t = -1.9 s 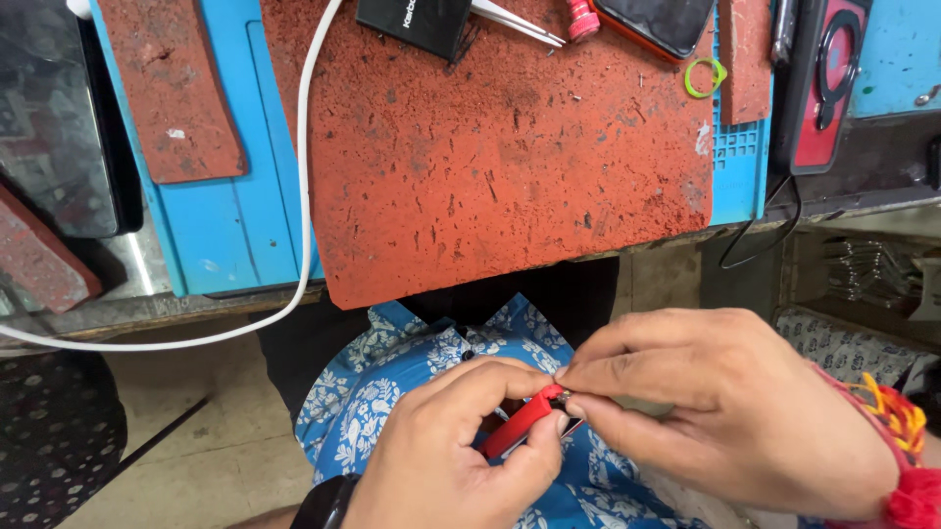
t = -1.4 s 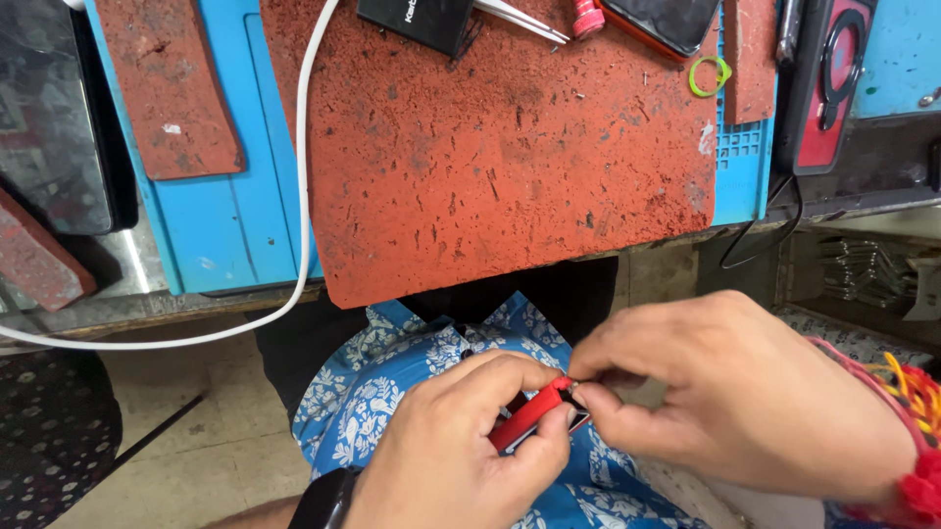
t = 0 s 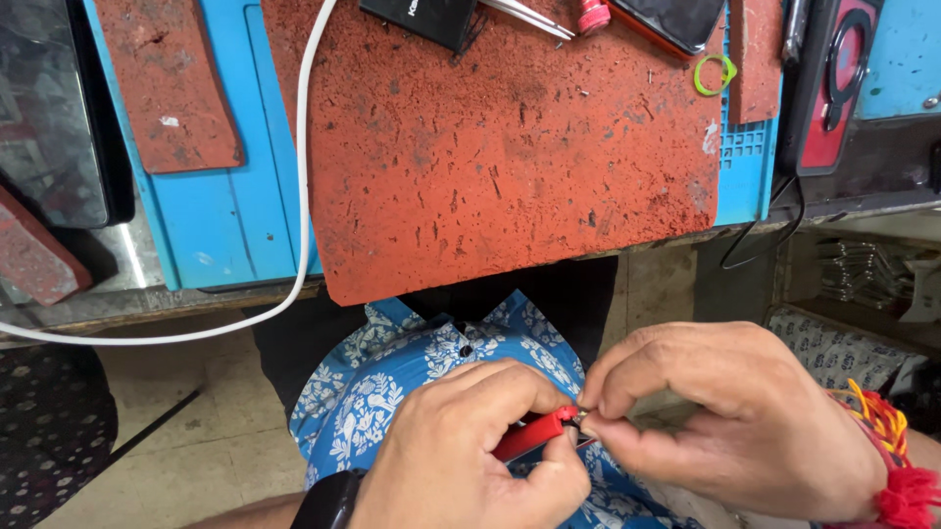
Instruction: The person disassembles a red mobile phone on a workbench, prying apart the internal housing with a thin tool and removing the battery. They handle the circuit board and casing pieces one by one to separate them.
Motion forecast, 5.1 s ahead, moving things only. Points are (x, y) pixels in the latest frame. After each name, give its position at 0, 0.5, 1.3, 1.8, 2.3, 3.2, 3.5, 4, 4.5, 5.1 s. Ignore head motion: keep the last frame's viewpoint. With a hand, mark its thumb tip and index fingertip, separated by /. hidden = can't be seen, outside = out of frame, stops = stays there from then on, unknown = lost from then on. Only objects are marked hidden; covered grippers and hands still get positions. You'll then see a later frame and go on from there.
red mobile phone: (538, 432) (541, 435) (540, 417) (542, 413) (531, 397) (546, 201) (544, 195) (555, 180) (550, 195) (506, 192)
left hand: (569, 446)/(556, 417) (560, 451)/(554, 420) (558, 429)/(549, 403) (561, 424)/(555, 394) (543, 410)/(549, 380) (554, 304)/(582, 202) (507, 261)/(564, 178) (553, 268)/(585, 184) (525, 307)/(511, 230) (508, 271)/(532, 192)
right hand: (605, 443)/(620, 412) (599, 450)/(584, 412) (596, 430)/(584, 385) (607, 424)/(585, 386) (577, 395)/(586, 367) (615, 205)/(621, 204) (621, 210)/(625, 186) (597, 249)/(585, 209) (594, 240)/(585, 203) (581, 238)/(579, 209)

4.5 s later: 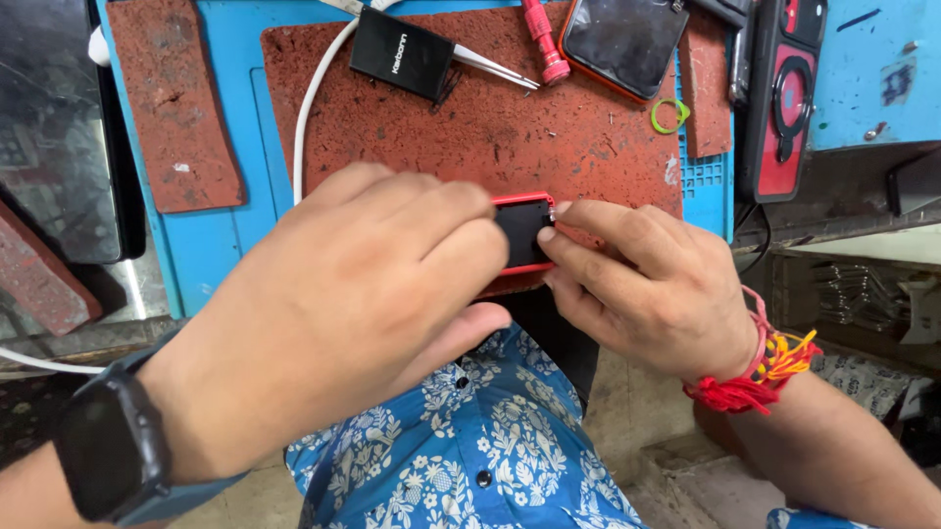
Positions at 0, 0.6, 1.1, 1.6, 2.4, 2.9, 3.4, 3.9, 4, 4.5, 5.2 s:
red mobile phone: (515, 235) (479, 232) (465, 237) (462, 225) (488, 233) (486, 225) (492, 225) (496, 226) (497, 226) (495, 224) (481, 219)
metal tweezers: (473, 59) (473, 59) (473, 59) (473, 59) (603, 228) (675, 323) (564, 311) (561, 310) (575, 313) (676, 290) (664, 272)
black plastic inner cover: (523, 235) (520, 230) (522, 235) (522, 215) stops
left hand: (494, 334)/(476, 268) (482, 303)/(500, 232) (487, 312)/(497, 237) (506, 300)/(522, 220) (503, 295)/(523, 234) (497, 289)/(524, 220) (526, 287)/(521, 224) (517, 277)/(529, 224) (522, 278)/(530, 223) (525, 275)/(530, 217) (520, 268)/(525, 219)
right hand: (561, 272)/(548, 240) (551, 270)/(545, 245) (548, 277)/(547, 243) (582, 143)/(592, 113) (659, 161)/(676, 113) (585, 285)/(623, 273) (556, 322)/(592, 306) (554, 321)/(598, 309) (576, 311)/(611, 310) (595, 261)/(626, 235) (582, 242)/(617, 226)

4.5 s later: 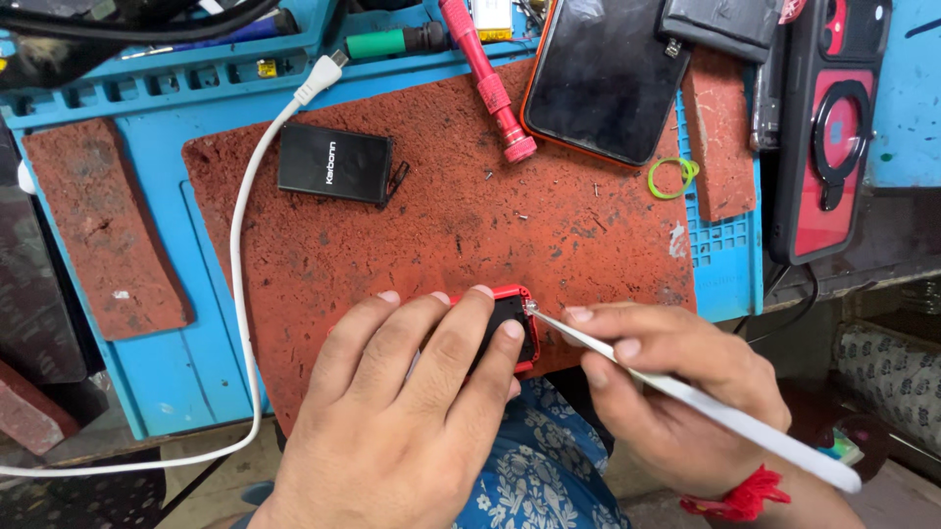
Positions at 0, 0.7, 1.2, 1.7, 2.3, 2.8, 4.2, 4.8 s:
metal tweezers: (688, 395) (672, 371) (770, 456) (592, 356) (603, 345) (607, 360) (603, 369) (595, 352)
black plastic inner cover: (503, 323) (498, 325) (502, 337) (499, 334) (505, 332) stops
left hand: (500, 394)/(504, 327) (493, 389)/(499, 330) (493, 411)/(459, 336) (488, 406)/(476, 326) (490, 401)/(492, 324) (509, 398)/(512, 305) (516, 399)/(488, 325) (512, 387)/(485, 325)
right hand: (590, 358)/(622, 338) (574, 336)/(612, 325) (644, 387)/(620, 388) (552, 344)/(546, 288) (546, 332)/(559, 305) (553, 328)/(564, 304) (558, 312)/(569, 304) (549, 330)/(560, 304)

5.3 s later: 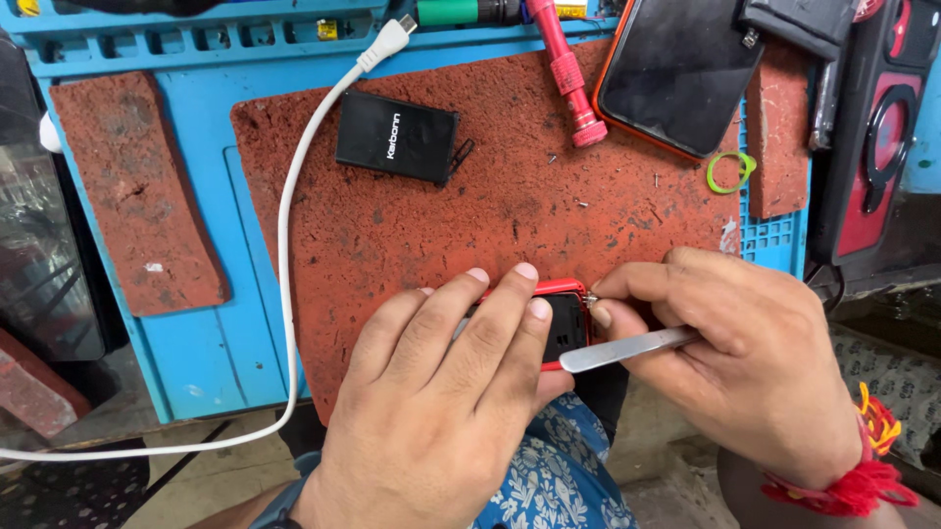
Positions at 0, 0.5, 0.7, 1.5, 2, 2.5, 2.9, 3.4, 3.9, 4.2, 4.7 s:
red mobile phone: (503, 323) (503, 320) (505, 321) (506, 321) (509, 325) (499, 333) (515, 340) (515, 341) (503, 343) stops
metal tweezers: (659, 341) (654, 337) (655, 322) (647, 314) (671, 280) (666, 264) (645, 286) (638, 338) (643, 332) (638, 324) (628, 318)
black plastic inner cover: (559, 326) (564, 320) (570, 318) (560, 321) (556, 323) (572, 338) (525, 349) (501, 359) (497, 355) (501, 343) (542, 357)
left hand: (557, 386)/(531, 311) (558, 387)/(541, 300) (555, 391)/(547, 302) (558, 380)/(538, 312) (550, 386)/(577, 311) (591, 376)/(601, 312) (554, 410)/(561, 357) (524, 424)/(497, 368) (524, 423)/(496, 364) (539, 412)/(517, 353) (538, 403)/(559, 337)
right hand: (599, 316)/(609, 289) (598, 315)/(605, 287) (603, 314)/(608, 286) (602, 325)/(606, 289) (616, 282)/(632, 261) (620, 278)/(620, 256) (621, 301)/(621, 270) (614, 336)/(623, 308) (610, 336)/(623, 303) (611, 328)/(613, 291) (603, 323)/(606, 293)

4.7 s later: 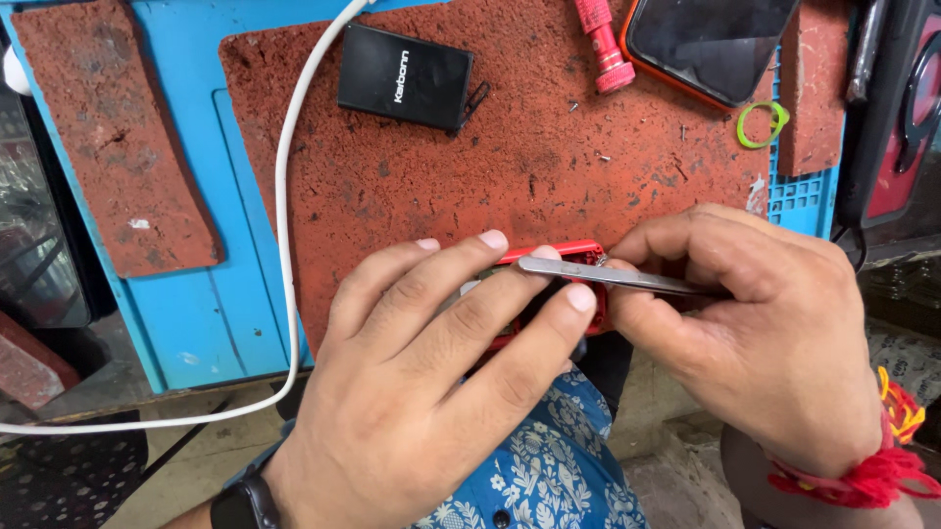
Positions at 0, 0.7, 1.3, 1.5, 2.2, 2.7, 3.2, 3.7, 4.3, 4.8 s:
red mobile phone: (515, 294) (512, 293) (506, 295) (506, 293) (504, 297) (510, 297) (502, 291) (496, 300) (488, 297) (480, 296)
metal tweezers: (644, 281) (647, 281) (649, 287) (645, 283) (645, 268) (638, 271) (900, 267) (775, 343) (761, 387) (614, 418)
black plastic inner cover: (559, 316) (583, 316) (580, 318) (579, 316) (575, 303) (578, 297) (562, 284) (562, 293) (551, 291) (539, 285)
left hand: (553, 365)/(578, 294) (554, 364)/(562, 298) (553, 367)/(560, 305) (549, 364)/(562, 301) (554, 374)/(543, 345) (553, 382)/(558, 322) (539, 361)/(544, 313) (541, 356)/(545, 311) (543, 353)/(530, 323) (534, 357)/(531, 301)
right hand: (617, 286)/(621, 254) (630, 292)/(623, 254) (630, 300)/(624, 260) (631, 296)/(624, 259) (625, 287)/(617, 256) (618, 292)/(619, 257) (863, 303)/(768, 298) (672, 333)/(723, 328) (626, 336)/(677, 347) (598, 334)/(579, 296)

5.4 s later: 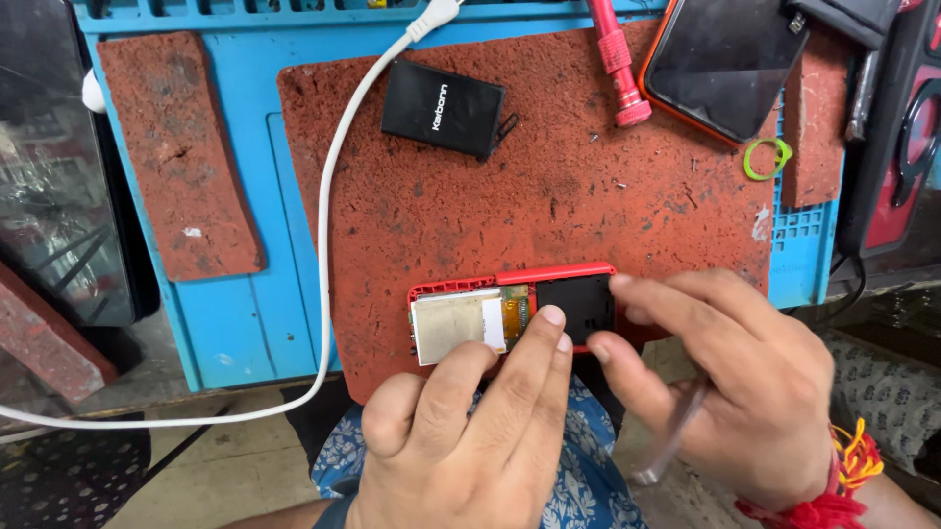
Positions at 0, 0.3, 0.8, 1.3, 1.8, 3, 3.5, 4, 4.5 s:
red mobile phone: (512, 313) (512, 317) (515, 317) (518, 317) (518, 313) (504, 298) (550, 318) (556, 317) (558, 312)
metal tweezers: (679, 419) (692, 381) (709, 304) (711, 322) (698, 298) (729, 319) (760, 338) (739, 376) (748, 366)
black plastic inner cover: (575, 307) (576, 311) (578, 314) (585, 315) (591, 317) (547, 336) (542, 368) (540, 353) (557, 370)
left hand: (550, 377)/(552, 337) (555, 371)/(550, 343) (555, 376)/(553, 347) (554, 390)/(558, 347) (546, 385)/(553, 348) (575, 379)/(593, 298) (563, 400)/(549, 312) (557, 403)/(542, 310) (569, 398)/(571, 307)
right hand: (604, 343)/(627, 282) (604, 336)/(628, 292) (620, 331)/(658, 285) (609, 364)/(625, 276) (615, 362)/(638, 295) (698, 367)/(655, 342) (683, 331)/(725, 321) (633, 344)/(682, 354) (628, 331)/(681, 339)

